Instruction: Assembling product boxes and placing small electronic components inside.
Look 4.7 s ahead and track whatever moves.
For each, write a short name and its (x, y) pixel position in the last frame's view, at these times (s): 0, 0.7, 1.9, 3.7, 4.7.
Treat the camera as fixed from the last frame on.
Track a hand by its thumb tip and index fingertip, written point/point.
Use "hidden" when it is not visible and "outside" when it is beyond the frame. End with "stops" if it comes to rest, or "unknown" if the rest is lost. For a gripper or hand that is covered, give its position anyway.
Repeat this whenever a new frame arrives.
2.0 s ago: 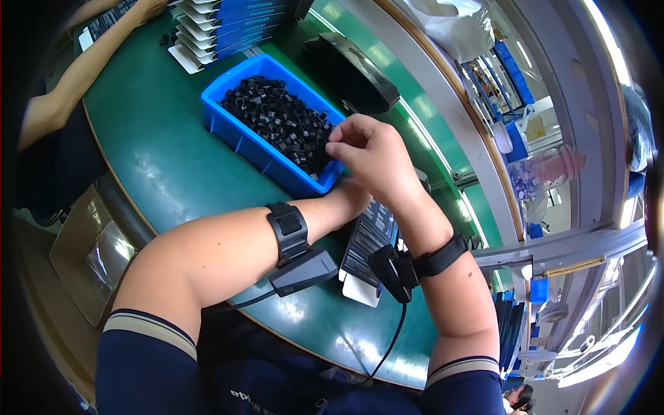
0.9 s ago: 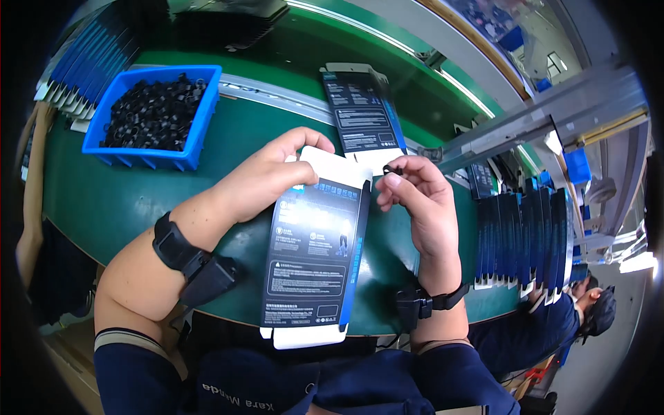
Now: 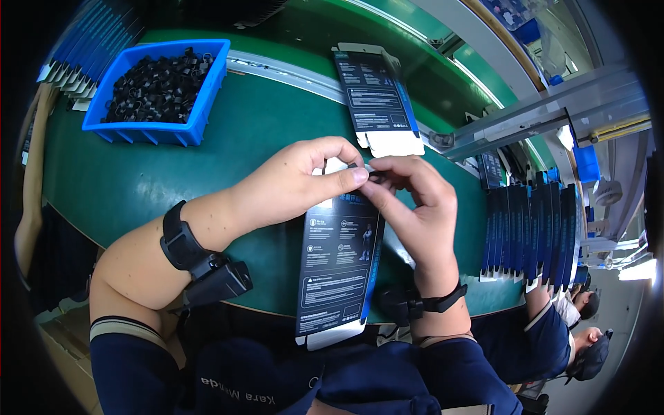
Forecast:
dark blue printed product box: (338, 259) (343, 264) (266, 268) (360, 263) (358, 270)
small black plastic clip: (371, 174) hidden hidden (365, 188) hidden
left hand: (367, 179)/(364, 176) (362, 161)/(365, 183) (207, 168)/(227, 154) (350, 195)/(353, 198) (350, 197)/(362, 192)
right hand: (367, 185)/(377, 167) (375, 187)/(387, 163) (460, 140)/(456, 132) (375, 190)/(378, 186) (359, 198)/(368, 188)

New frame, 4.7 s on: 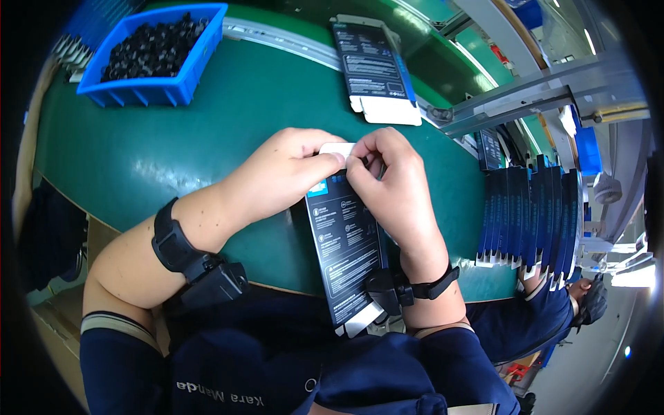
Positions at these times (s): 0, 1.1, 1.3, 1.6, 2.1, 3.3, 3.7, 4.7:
dark blue printed product box: (348, 241) (339, 239) (339, 242) (347, 226) (336, 179) (261, 85) (272, 83) (322, 108)
small black plastic clip: hidden (359, 140) (354, 143) (381, 127) (404, 104) hidden hidden (309, 28)
left hand: (342, 161)/(355, 158) (333, 132)/(341, 125) (332, 147)/(342, 141) (335, 134)/(344, 133) (325, 105)/(353, 133) (213, 10)/(299, 32) (230, 10)/(307, 35) (288, 55)/(274, 36)
right hand: (352, 165)/(362, 154) (359, 144)/(350, 127) (364, 145)/(353, 126) (393, 127)/(383, 115) (444, 111)/(423, 98) (364, 154)/(354, 156) (373, 138)/(355, 137) (367, 162)/(355, 157)

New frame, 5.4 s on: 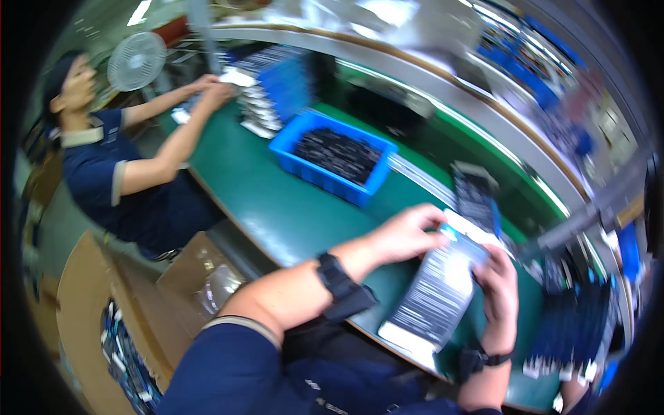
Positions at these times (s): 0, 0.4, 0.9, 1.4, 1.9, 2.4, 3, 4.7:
dark blue printed product box: (441, 290) (437, 291) (434, 301) (470, 259) (466, 255) (406, 199) (73, 289) hidden
dark blue printed product box: (475, 197) (475, 197) (475, 197) (475, 197) (475, 197) (475, 197) (475, 197) (458, 201)
left hand: (447, 239)/(448, 223) (450, 241)/(456, 217) (450, 260)/(464, 245) (430, 290)/(473, 237) (425, 285)/(468, 236) (378, 243)/(407, 174) (88, 300)/(59, 285) (454, 175)/(453, 178)
right hand: (477, 271)/(481, 248) (481, 263)/(489, 239) (476, 266)/(465, 251) (509, 249)/(503, 234) (494, 252)/(496, 227) (519, 243)/(515, 230) (491, 284)/(495, 281) (502, 279)/(505, 273)

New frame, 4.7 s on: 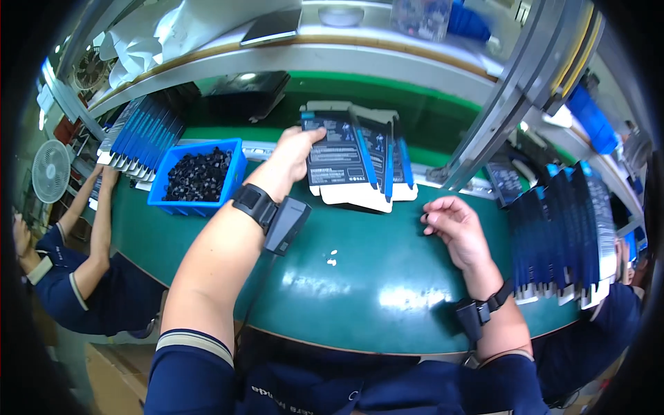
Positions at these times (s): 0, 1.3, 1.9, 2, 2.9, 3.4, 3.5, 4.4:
dark blue printed product box: (338, 156) (367, 274) (375, 284) (376, 285) (380, 296) (374, 294) (372, 294) (366, 238)
small black plastic clip: (425, 218) hidden (367, 214) (369, 213) hidden hidden hidden (393, 171)
left hand: (325, 130)/(328, 133) (351, 238)/(360, 215) (358, 248)/(367, 217) (358, 248)/(367, 218) (362, 258)/(369, 229) (354, 230)/(366, 225) (357, 236)/(368, 223) (333, 207)/(383, 224)
right hand: (432, 216)/(433, 207) (376, 209)/(368, 195) (381, 221)/(379, 212) (383, 221)/(383, 212) (382, 229)/(386, 229) (367, 231)/(365, 201) (363, 233)/(360, 203) (409, 178)/(410, 157)

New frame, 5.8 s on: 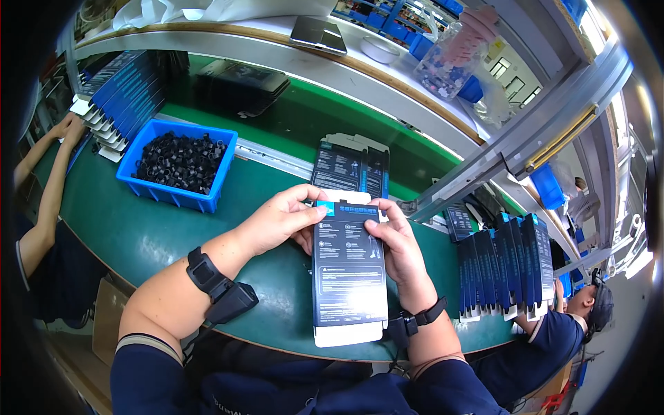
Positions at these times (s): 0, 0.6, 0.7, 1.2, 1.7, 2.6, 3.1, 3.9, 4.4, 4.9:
dark blue printed product box: (349, 270) (332, 275) (330, 280) (333, 283) (355, 232) (352, 227) (343, 219) (294, 161) (110, 226) hidden
small black plastic clip: (343, 201) (347, 211) (345, 215) hidden hidden hidden hidden hidden hidden hidden
left hand: (324, 207)/(327, 203) (328, 212)/(331, 192) (328, 215)/(331, 197) (339, 225)/(346, 202) (339, 276)/(345, 183) (331, 267)/(351, 205) (323, 256)/(345, 194) (279, 224)/(267, 140) (139, 280)/(88, 211) unknown
right hand: (368, 222)/(370, 203) (373, 226)/(378, 209) (371, 227)/(379, 197) (377, 218)/(360, 211) (405, 201)/(401, 184) (406, 203)/(395, 187) (376, 219)/(392, 177) (317, 272)/(309, 262) (331, 235)/(322, 233) (352, 216)/(344, 215)

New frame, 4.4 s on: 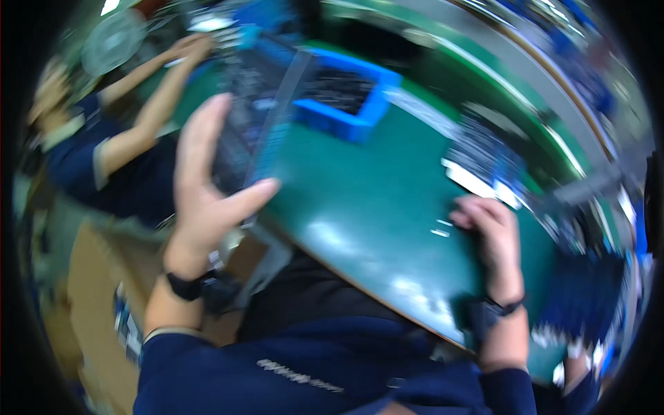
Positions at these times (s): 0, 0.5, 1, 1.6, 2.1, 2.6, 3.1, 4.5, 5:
dark blue printed product box: (254, 119) (83, 274) hidden hidden hidden hidden hidden hidden hidden
large cardboard carton of product boxes: (114, 306) (114, 306) (122, 345) (142, 339) (149, 333) (143, 316) (143, 316) (149, 332) (148, 330)
small open cardboard carton with plastic bag: (199, 244) (199, 244) (199, 244) (199, 244) (199, 244) (218, 235) (222, 237) (243, 216) (243, 216)
left hand: (269, 184)/(229, 100) (105, 276)/(77, 285) (178, 328)/(173, 332) (183, 345)/(182, 344) (200, 382)/(192, 385) (234, 259)/(229, 258) (247, 266)/(249, 267) (119, 344)/(120, 349) (198, 412)/outside
right hand: (471, 206)/(463, 202) (493, 195)/(484, 192) (491, 196)/(483, 192) (485, 203)/(477, 196) (490, 206)/(482, 196) (511, 213)/(503, 204) (535, 214)/(522, 202) (513, 207)/(503, 198) (505, 210)/(489, 205)

